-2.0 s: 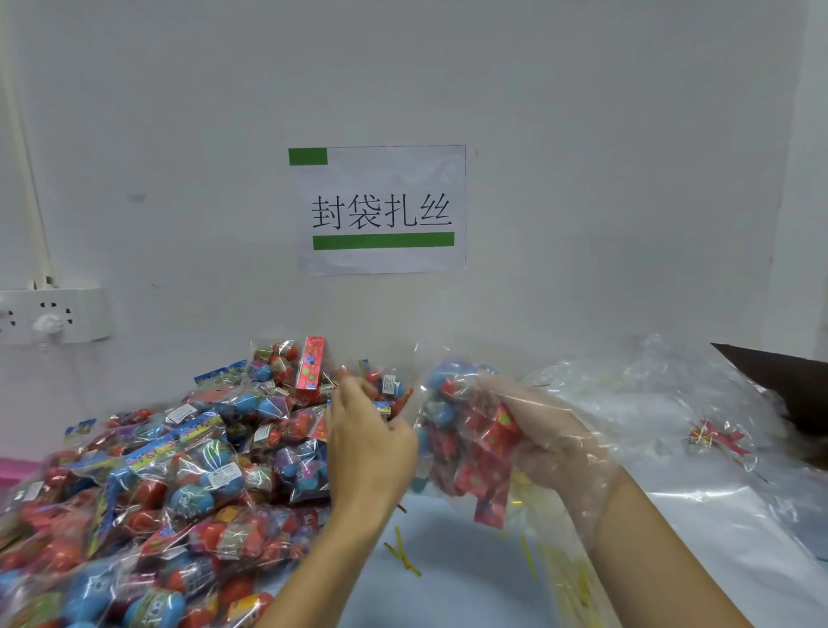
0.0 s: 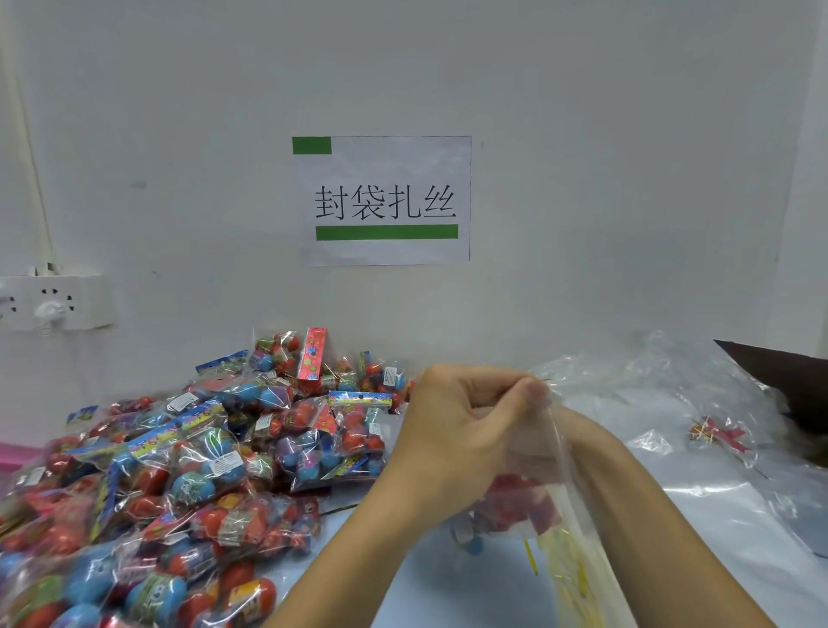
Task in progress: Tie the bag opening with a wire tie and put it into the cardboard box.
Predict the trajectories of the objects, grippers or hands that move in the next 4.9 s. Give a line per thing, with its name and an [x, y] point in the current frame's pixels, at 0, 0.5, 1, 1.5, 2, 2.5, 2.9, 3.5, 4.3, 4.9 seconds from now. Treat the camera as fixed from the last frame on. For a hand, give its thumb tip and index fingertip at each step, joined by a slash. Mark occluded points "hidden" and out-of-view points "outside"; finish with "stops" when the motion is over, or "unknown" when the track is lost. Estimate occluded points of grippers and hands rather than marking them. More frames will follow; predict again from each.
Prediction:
clear plastic bag of red and blue toy packets: [502, 499] [475, 521] [517, 526] [466, 491] [423, 493] [394, 491] [390, 492] [371, 488] [402, 462] [428, 465]
left hand: [535, 382]/[552, 398] [513, 387]/[537, 405] [469, 359]/[491, 371] [389, 350]/[411, 360] [357, 350]/[372, 350] [347, 353]/[363, 362] [345, 377]/[361, 380] [337, 445]/[340, 466] [397, 516]/[387, 456] [406, 523]/[401, 461]

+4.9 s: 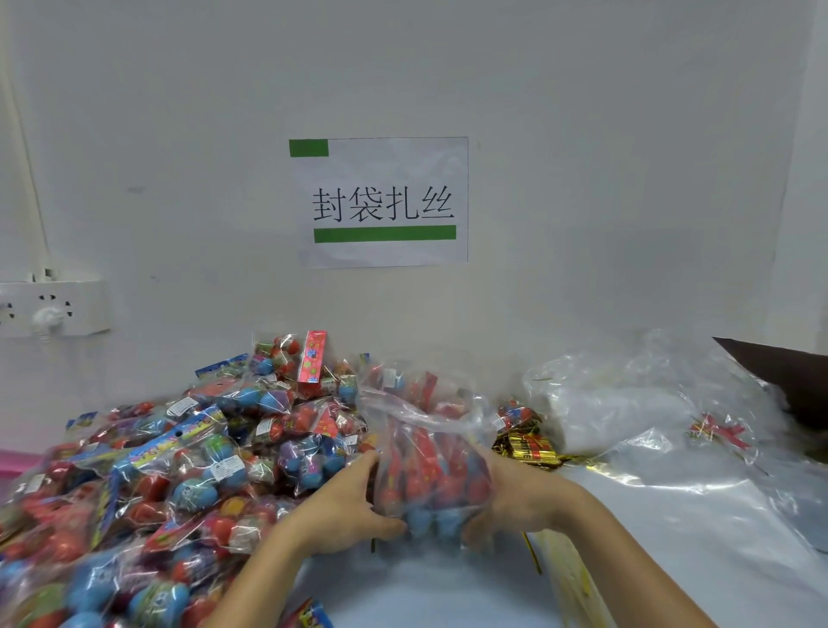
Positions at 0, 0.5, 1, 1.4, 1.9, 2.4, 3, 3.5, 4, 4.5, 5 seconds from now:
clear plastic bag of red and blue toy packets: [430, 466] [443, 463] [436, 454] [438, 461] [438, 457] [431, 460] [445, 465] [447, 479] [449, 476] [452, 476] [454, 485]
left hand: [408, 524]/[402, 463] [413, 530]/[407, 479] [414, 516]/[398, 457] [411, 502]/[391, 423] [386, 376]/[392, 381] [380, 366]/[376, 372] [384, 375]/[377, 380] [379, 380]/[381, 388] [365, 391]/[420, 360] [384, 350]/[380, 396] [422, 412]/[435, 369]
right hand: [466, 544]/[438, 467] [497, 505]/[481, 493] [501, 480]/[496, 484] [504, 470]/[487, 432] [486, 383]/[495, 393] [478, 372]/[492, 382] [488, 369]/[491, 378] [484, 382]/[486, 390] [492, 391]/[479, 329] [483, 361]/[477, 399] [489, 378]/[451, 368]

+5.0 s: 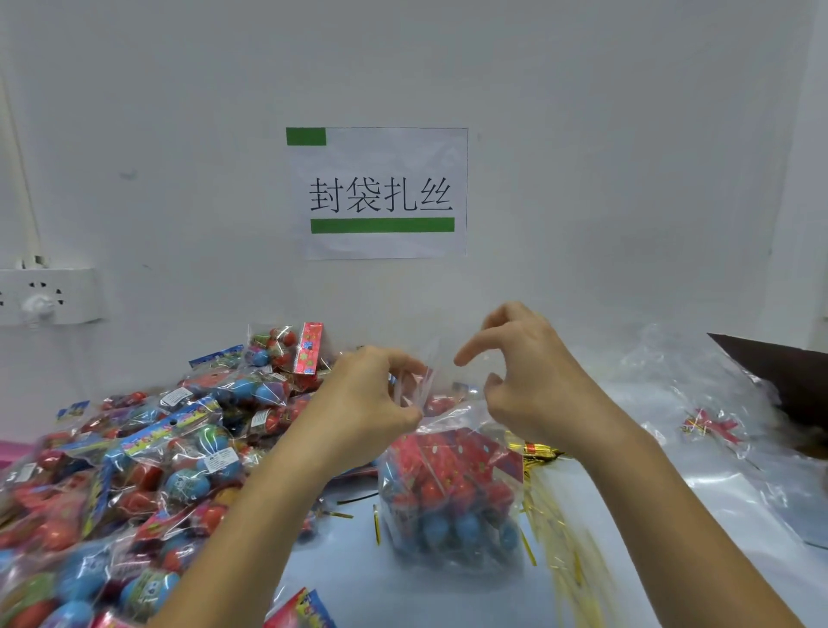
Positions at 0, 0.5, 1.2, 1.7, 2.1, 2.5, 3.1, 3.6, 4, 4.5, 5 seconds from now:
clear plastic bag of red and blue toy packets: [450, 477] [449, 485] [450, 487] [447, 495] [445, 492] [442, 493] [445, 497] [440, 496] [440, 499] stops
left hand: [419, 404]/[433, 361] [429, 397]/[426, 354] [380, 416]/[438, 429] [370, 452]/[433, 460] [363, 439]/[380, 458] [350, 446]/[368, 469] [354, 465]/[383, 479] [357, 464]/[382, 468] [363, 463]/[433, 446] [358, 456]/[406, 461] [368, 464]/[442, 424]
right hand: [486, 370]/[449, 359] [462, 425]/[451, 442] [482, 436]/[459, 451] [463, 459]/[434, 475] [464, 458]/[454, 464] [459, 459]/[443, 465] [466, 456]/[452, 461] [484, 452]/[474, 471] [464, 462]/[406, 462] [499, 442]/[488, 460] [486, 461]/[423, 470]

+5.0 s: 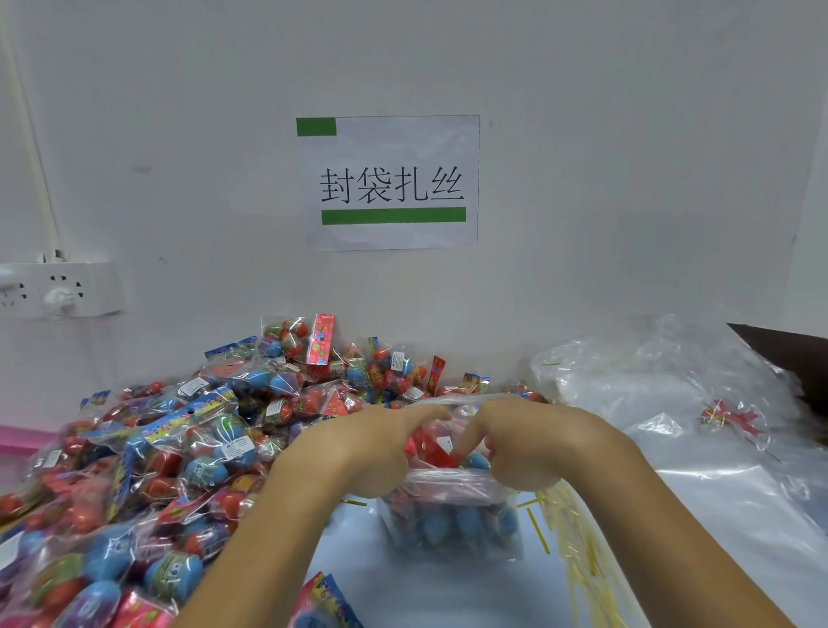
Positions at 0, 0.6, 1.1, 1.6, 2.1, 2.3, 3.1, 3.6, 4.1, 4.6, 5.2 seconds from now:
clear plastic bag of red and blue toy packets: [449, 489] [450, 480] [449, 477] [447, 474] [446, 475] [445, 475] [437, 474] [436, 477] [436, 473] [435, 466] [442, 462]
left hand: [382, 452]/[455, 413] [390, 452]/[443, 440] [389, 421]/[424, 388] [389, 410]/[422, 387] [384, 416]/[417, 389] [382, 416]/[415, 388] [384, 417]/[418, 394] [380, 406]/[410, 386] [368, 375]/[409, 381] [360, 360]/[399, 353] [378, 342]/[408, 318]
right hand: [499, 451]/[436, 458] [494, 425]/[505, 435] [474, 435]/[487, 439] [469, 427]/[447, 436] [465, 437]/[460, 431] [451, 440]/[427, 437] [404, 453]/[435, 471] [436, 434]/[457, 455] [465, 406]/[444, 432] [460, 379]/[422, 389] [460, 372]/[480, 324]

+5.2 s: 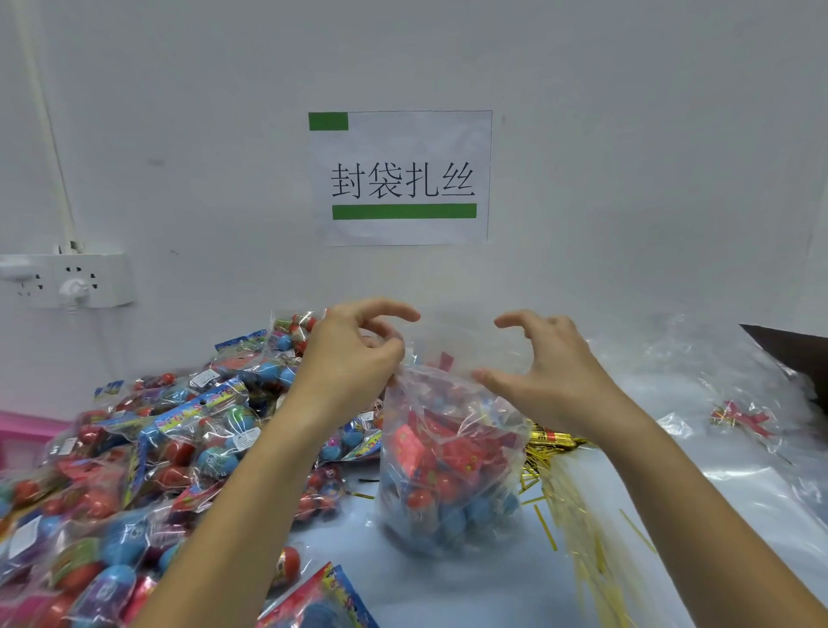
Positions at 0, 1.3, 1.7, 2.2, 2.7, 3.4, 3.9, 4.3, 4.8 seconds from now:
clear plastic bag of red and blue toy packets: [452, 457] [464, 447] [466, 445] [463, 437] [454, 423] [438, 411] [444, 424] [463, 436] [463, 443]
left hand: [389, 336]/[420, 313] [347, 342]/[342, 313] [450, 466]/[419, 372] [442, 369]/[439, 360] [422, 351]/[422, 340] [385, 329]/[395, 328] [433, 339]/[445, 335] [447, 355]/[448, 344] [457, 357]/[474, 349]
right hand: [471, 368]/[491, 321] [558, 337]/[551, 313] [512, 464]/[497, 409] [480, 378]/[497, 401] [469, 398]/[472, 395] [445, 451]/[430, 406] [414, 465]/[412, 445] [406, 452]/[410, 447] [404, 446]/[428, 479]

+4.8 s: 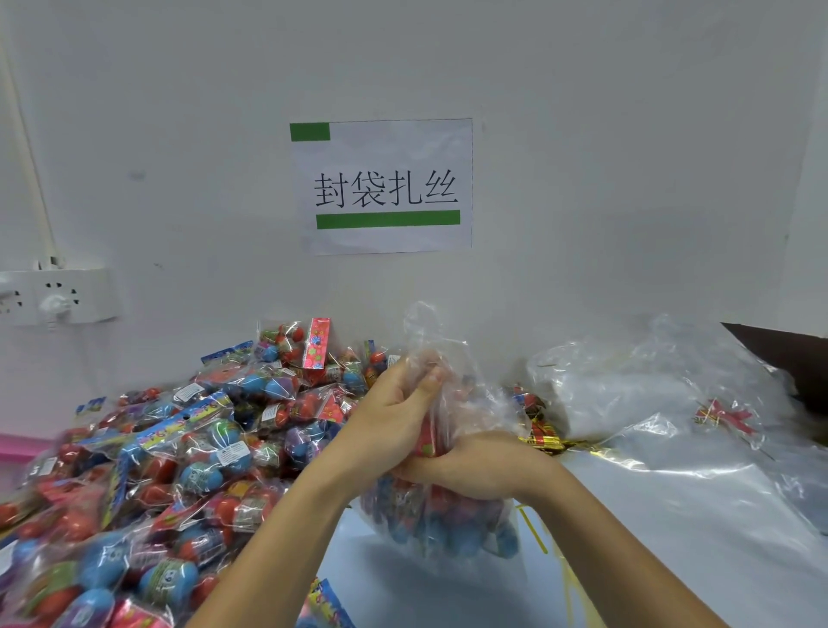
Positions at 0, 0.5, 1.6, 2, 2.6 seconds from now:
clear plastic bag of red and blue toy packets: [448, 451] [480, 448] [458, 444] [447, 444] [454, 442]
left hand: [440, 365]/[456, 356] [454, 434]/[424, 371] [428, 389]/[473, 415] [424, 405]/[455, 421] [438, 408]/[472, 431]
right hand: [387, 456]/[413, 488] [455, 403]/[450, 407] [452, 386]/[451, 396] [448, 388]/[420, 399] [446, 358]/[442, 411]

